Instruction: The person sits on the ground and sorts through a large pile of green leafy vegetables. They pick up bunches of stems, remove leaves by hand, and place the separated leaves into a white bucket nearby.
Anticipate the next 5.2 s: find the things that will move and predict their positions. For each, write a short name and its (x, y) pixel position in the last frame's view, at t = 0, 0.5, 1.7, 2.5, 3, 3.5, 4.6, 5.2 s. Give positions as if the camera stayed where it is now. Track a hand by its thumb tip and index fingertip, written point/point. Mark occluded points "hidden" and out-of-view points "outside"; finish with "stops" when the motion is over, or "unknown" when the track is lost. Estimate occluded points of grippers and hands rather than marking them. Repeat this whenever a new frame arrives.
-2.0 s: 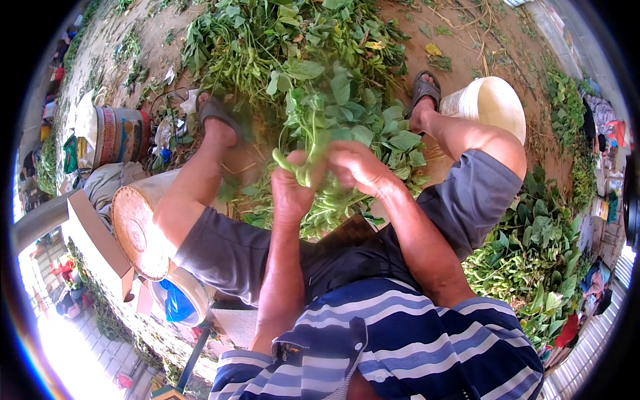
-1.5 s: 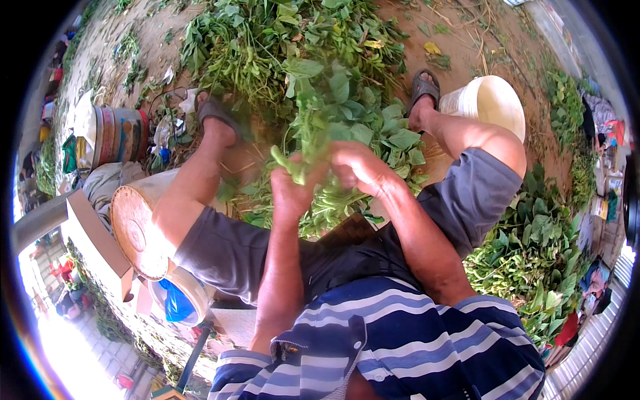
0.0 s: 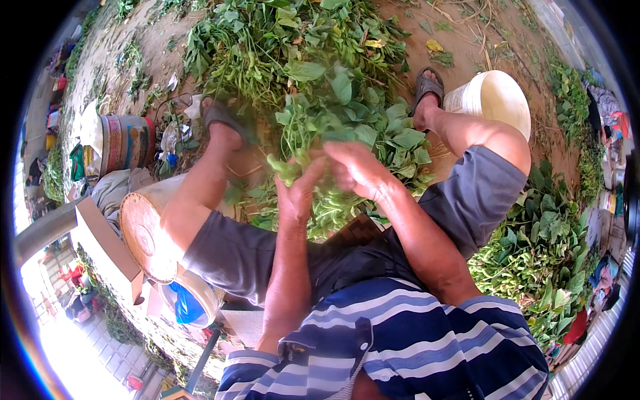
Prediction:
leafy bean stalk with pods: (300, 138) (298, 138) (302, 142) (293, 136) (287, 144) (284, 139) (306, 137) (308, 140)
right hand: (327, 148)/(321, 159) (332, 152)/(319, 155) (320, 169)/(321, 172) (319, 163)/(316, 170) (323, 159)/(310, 163) (331, 153)/(324, 159) (330, 160)/(334, 165) (327, 158)/(326, 171)

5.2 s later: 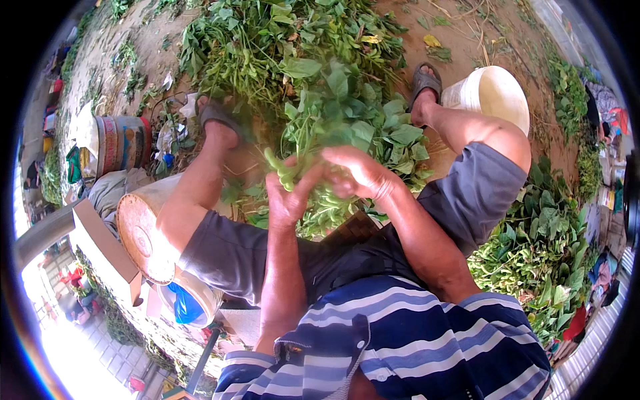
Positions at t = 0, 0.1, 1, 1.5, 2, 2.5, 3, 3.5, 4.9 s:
leafy bean stalk with pods: (304, 137) (309, 139) (300, 140) (294, 139) (306, 137) (306, 146) (295, 145) (293, 144) (291, 135)
left hand: (320, 168)/(317, 160) (322, 174)/(319, 167) (321, 172)/(319, 161) (325, 168)/(318, 153) (324, 171)/(319, 161) (316, 176)/(320, 171) (309, 162)/(311, 160) (308, 158)/(312, 159) (319, 165)/(307, 154)
right hand: (324, 156)/(322, 168) (321, 158)/(319, 174) (320, 155)/(320, 161) (324, 151)/(324, 159) (326, 164)/(322, 171) (325, 172)/(321, 180) (320, 169)/(325, 176) (317, 161)/(322, 176) (326, 159)/(331, 166)

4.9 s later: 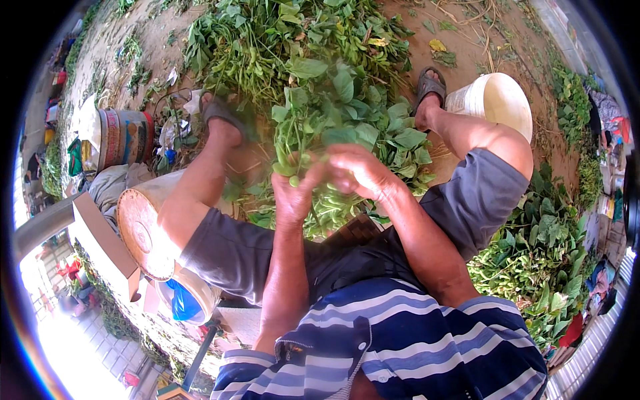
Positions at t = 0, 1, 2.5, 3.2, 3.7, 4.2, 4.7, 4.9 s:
left hand: (324, 166)/(313, 155) (327, 167)/(322, 162) (320, 171)/(319, 157) (326, 167)/(321, 152) (328, 169)/(328, 154) (324, 166)/(321, 154) (310, 161)/(316, 152) (316, 167)/(318, 157)

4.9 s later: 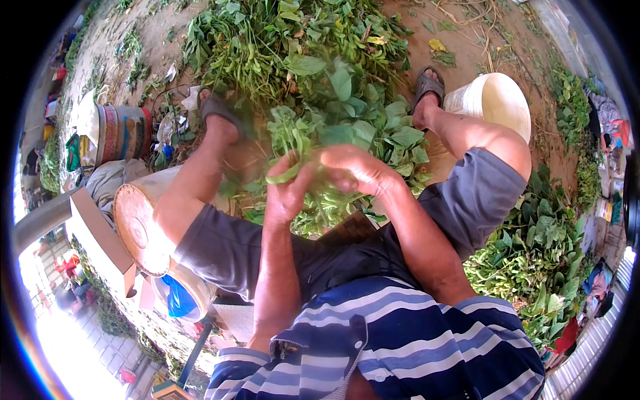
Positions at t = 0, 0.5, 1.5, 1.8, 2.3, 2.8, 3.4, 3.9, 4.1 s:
leafy bean stalk with pods: (292, 140) (296, 143) (289, 140) (291, 141) (285, 137) (281, 122) (273, 111) (294, 123) (297, 128)
handful of green bean pods: hidden hidden (335, 158) (337, 154) (338, 152) (346, 148) (344, 146) hidden hidden
left hand: (312, 164)/(314, 154) (315, 174)/(315, 162) (312, 167)/(311, 156) (310, 164)/(309, 155) (313, 167)/(313, 153) (301, 156)/(303, 147) (295, 150)/(296, 134) (307, 154)/(308, 139) (316, 159)/(317, 147)
right hand: (322, 158)/(325, 168) (320, 172)/(322, 177) (314, 165)/(322, 170) (315, 163)/(327, 170) (324, 162)/(330, 164) (329, 161)/(338, 162) (329, 158)/(335, 157) (324, 148)/(327, 158) (327, 150)/(328, 157)

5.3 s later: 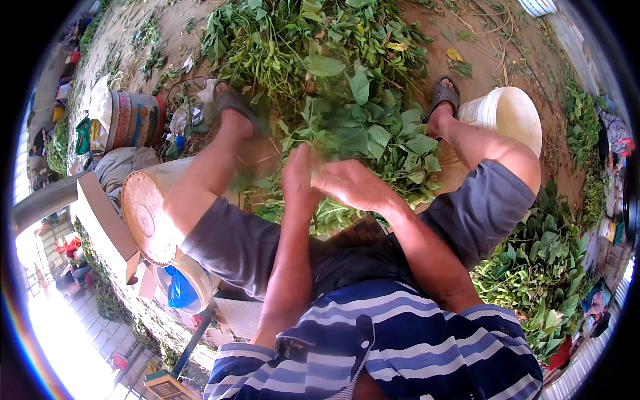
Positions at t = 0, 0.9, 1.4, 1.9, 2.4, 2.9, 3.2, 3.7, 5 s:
leafy bean stalk with pods: (314, 135) (304, 121) (314, 129) (321, 133) (333, 137) (325, 132) (327, 129) (336, 125) (333, 127)
left hand: (321, 159)/(314, 157) (337, 164)/(337, 152) (332, 158)/(331, 154) (334, 170)/(333, 170) (340, 183)/(338, 182) (329, 165)/(328, 165) (319, 165)/(312, 150) (344, 165)/(337, 151) (339, 165)/(337, 160)
right hand: (317, 182)/(330, 193) (349, 149)/(353, 155) (345, 152)/(346, 158) (342, 162)/(348, 178) (343, 177)/(346, 192) (346, 164)/(341, 172) (357, 142)/(349, 155) (345, 151)/(340, 159) (338, 153)/(339, 161)

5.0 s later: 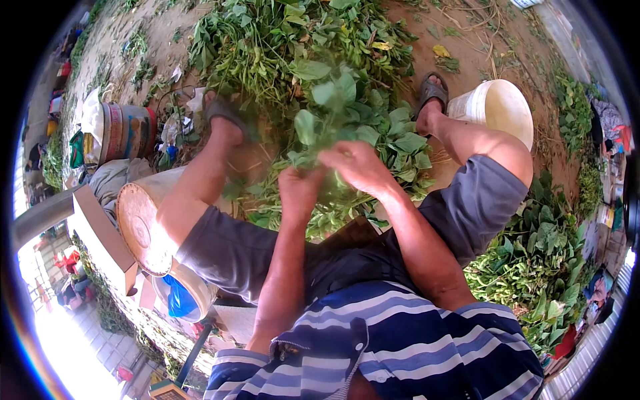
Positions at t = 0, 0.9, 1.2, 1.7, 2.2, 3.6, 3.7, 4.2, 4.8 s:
leafy bean stalk with pods: (320, 130) (324, 132) (321, 131) (329, 137) (366, 132) (347, 112) (349, 122) stops
left hand: (327, 168)/(325, 163) (330, 170)/(326, 159) (316, 161)/(320, 158) (316, 178)/(320, 174) (335, 169)/(329, 169) (325, 158)/(308, 141) (338, 184)/(327, 171) (274, 96)/(267, 100) (254, 117)/(246, 113)
right hand: (324, 156)/(327, 164) (334, 160)/(334, 165) (335, 162)/(334, 165) (324, 181)/(323, 183) (339, 176)/(332, 169) (491, 125)/(492, 123) (500, 119)/(501, 118) (484, 58)/(481, 59) (451, 94)/(447, 93)

